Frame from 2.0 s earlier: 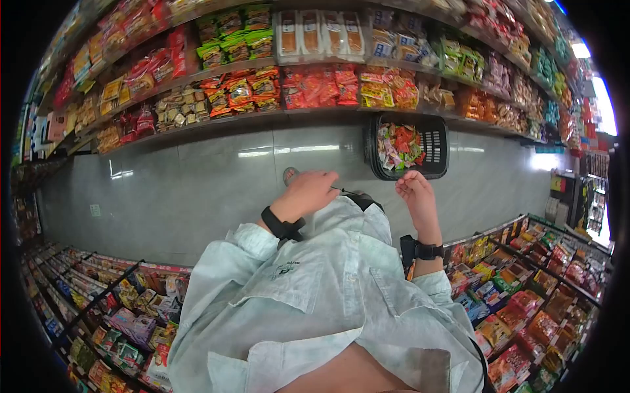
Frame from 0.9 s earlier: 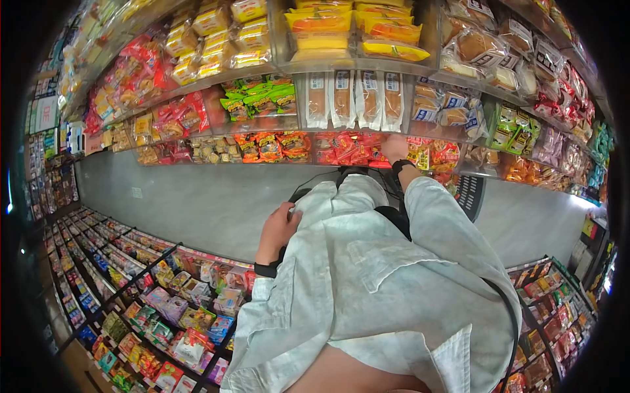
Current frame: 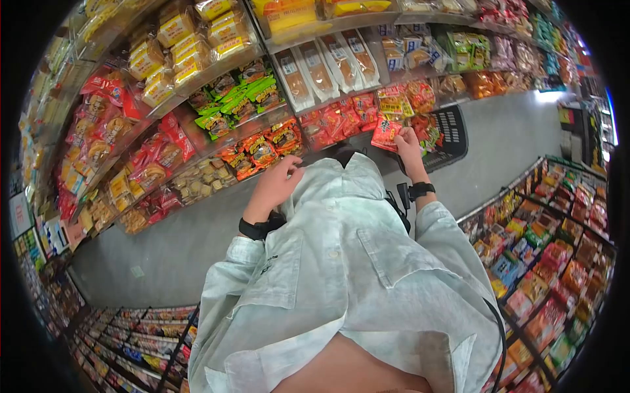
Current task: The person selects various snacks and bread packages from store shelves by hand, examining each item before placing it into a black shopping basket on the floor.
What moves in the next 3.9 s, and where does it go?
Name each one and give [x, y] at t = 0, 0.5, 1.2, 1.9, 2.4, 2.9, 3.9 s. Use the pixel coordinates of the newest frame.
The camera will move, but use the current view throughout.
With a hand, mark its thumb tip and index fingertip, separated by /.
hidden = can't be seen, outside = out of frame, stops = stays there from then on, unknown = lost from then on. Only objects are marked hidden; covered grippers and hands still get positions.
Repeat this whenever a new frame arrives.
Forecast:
red snack packet: [386, 134] [342, 244] [424, 301] [445, 307] [482, 236] [491, 165] hidden
left hand: [302, 172]/[297, 161] [341, 237]/[345, 224] [415, 299]/[417, 292] [442, 306]/[444, 295] [481, 234]/[479, 219] [435, 191]/[428, 179] [420, 265]/[414, 258]
right hand: [394, 137]/[398, 136] [350, 240]/[354, 226] [417, 296]/[422, 290] [439, 308]/[444, 305] [475, 255]/[484, 242] [488, 219]/[488, 208] [447, 261]/[441, 251]

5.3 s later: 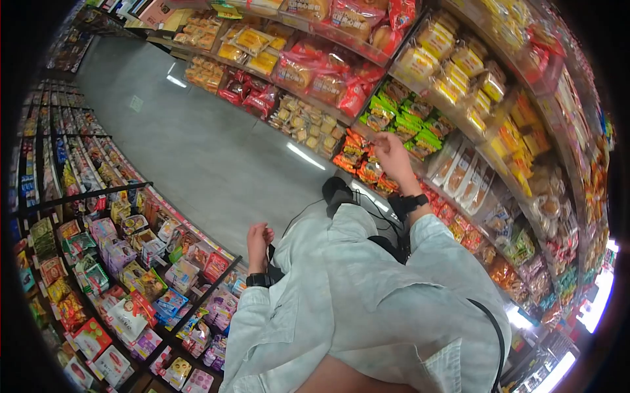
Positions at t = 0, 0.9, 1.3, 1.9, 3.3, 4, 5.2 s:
green snack packet: hidden [394, 143] [380, 189] [312, 270] [412, 348] hidden hidden
left hand: [262, 224]/[265, 223] [375, 151]/[372, 133] [370, 195]/[368, 179] [304, 267]/[310, 256] [403, 352]/[409, 337] [447, 316]/[451, 305] [348, 336]/[348, 326]
right hand: [377, 149]/[378, 137] [413, 151]/[412, 143] [388, 189]/[391, 182] [324, 282]/[327, 274] [400, 361]/[399, 359] [453, 347]/[456, 342] [368, 344]/[372, 335]

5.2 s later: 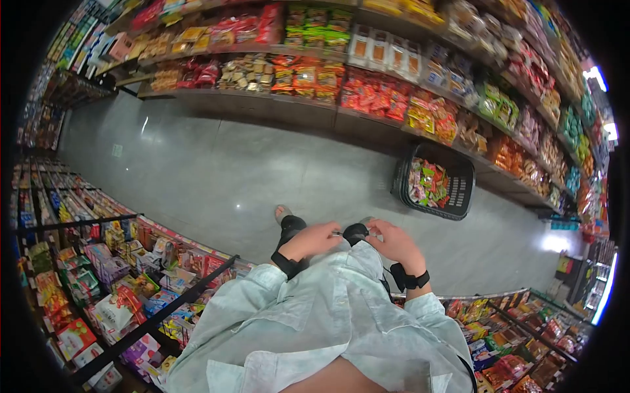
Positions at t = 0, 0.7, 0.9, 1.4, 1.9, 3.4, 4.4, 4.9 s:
green snack packet: hidden hidden hidden hidden hidden [306, 190] [417, 217] [480, 188]
left hand: [341, 240]/[338, 230] [189, 216]/[189, 216] [211, 228]/[211, 228] [199, 138]/[199, 140] [289, 44]/[290, 44] [298, 171]/[308, 171] [419, 198]/[424, 193] [463, 185]/[471, 172]
right hand: [369, 239]/[370, 226] [243, 201]/[247, 192] [226, 180]/[229, 172] [260, 97]/[257, 100] [327, 67]/[323, 68] [300, 203]/[314, 210] [405, 228]/[404, 240] [469, 214]/[481, 212]

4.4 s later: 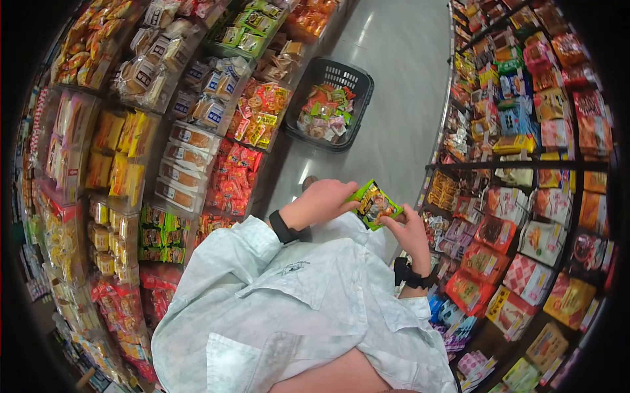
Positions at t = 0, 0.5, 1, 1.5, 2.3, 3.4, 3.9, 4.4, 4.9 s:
green snack packet: [374, 204] [356, 108] hidden hidden hidden hidden hidden hidden hidden
wrapped bread with brown label: hidden hidden hidden hidden [124, 117] [121, 79] [129, 108] [212, 228] [288, 229]
left hand: [356, 205]/[351, 193] [350, 139]/[334, 117] [378, 161]/[367, 154] [365, 188]/[354, 182] [283, 276]/[275, 276] [223, 146]/[217, 151] [207, 173]/[194, 172] [233, 240]/[218, 213] [282, 221]/[284, 217]
right hand: [382, 220]/[393, 218] [385, 137]/[384, 111] [385, 137]/[373, 129] [371, 160]/[360, 151] [306, 217]/[299, 206] [151, 76]/[132, 62] [163, 103]/[152, 84] [231, 230]/[232, 208] [293, 212]/[308, 209]

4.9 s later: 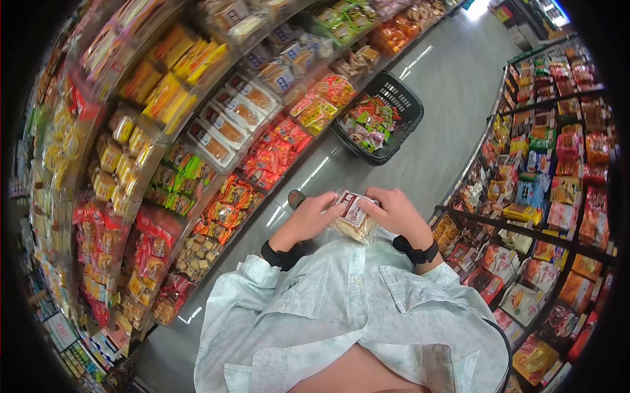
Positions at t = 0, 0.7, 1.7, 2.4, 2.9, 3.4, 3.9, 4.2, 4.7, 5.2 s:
wrapped bread with brown label: [355, 216] [474, 219] [463, 141] hidden hidden hidden hidden hidden hidden hidden
wrapped bread with blue label: hidden hidden hidden hidden hidden [302, 61] [302, 61] [302, 61] [301, 58] [307, 76]
left hand: [343, 207]/[340, 205] [469, 232]/[457, 199] [455, 155]/[439, 126] [435, 153]/[421, 139] [445, 195]/[431, 186] [400, 194]/[387, 185] [313, 198]/[316, 198] [283, 200]/[285, 199] [269, 171]/[271, 170] [310, 71]/[295, 62]
right hand: [361, 202]/[370, 205] [463, 239]/[470, 213] [461, 168]/[462, 142] [467, 135]/[462, 127] [452, 171]/[445, 161] [416, 173]/[410, 161] [359, 164]/[353, 154] [312, 103]/[305, 98] [298, 60]/[295, 58] [315, 60]/[310, 59]

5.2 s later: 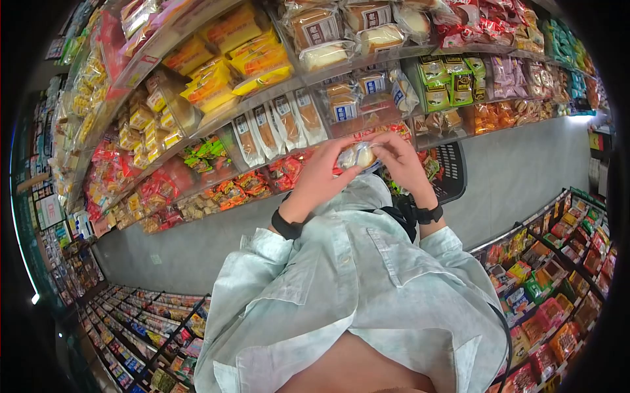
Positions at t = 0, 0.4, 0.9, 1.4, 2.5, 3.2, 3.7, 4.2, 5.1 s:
wrapped bread with blue label: [357, 156] [315, 197] [292, 271] [325, 311] [386, 351] [414, 304] [445, 267] [475, 225] [411, 235]
left hand: [358, 168]/[352, 144] [310, 207]/[303, 197] [286, 277]/[281, 272] [320, 309]/[313, 300] [386, 346]/[381, 341] [406, 296]/[397, 290] [428, 266]/[420, 263] [450, 264]/[444, 253] [375, 272]/[374, 260]
right hand: [374, 150]/[371, 144] [325, 199]/[320, 190] [293, 279]/[290, 274] [327, 319]/[330, 313] [377, 361]/[396, 351] [416, 322]/[435, 305] [460, 285]/[471, 265] [479, 235]/[479, 226] [408, 247]/[407, 240]

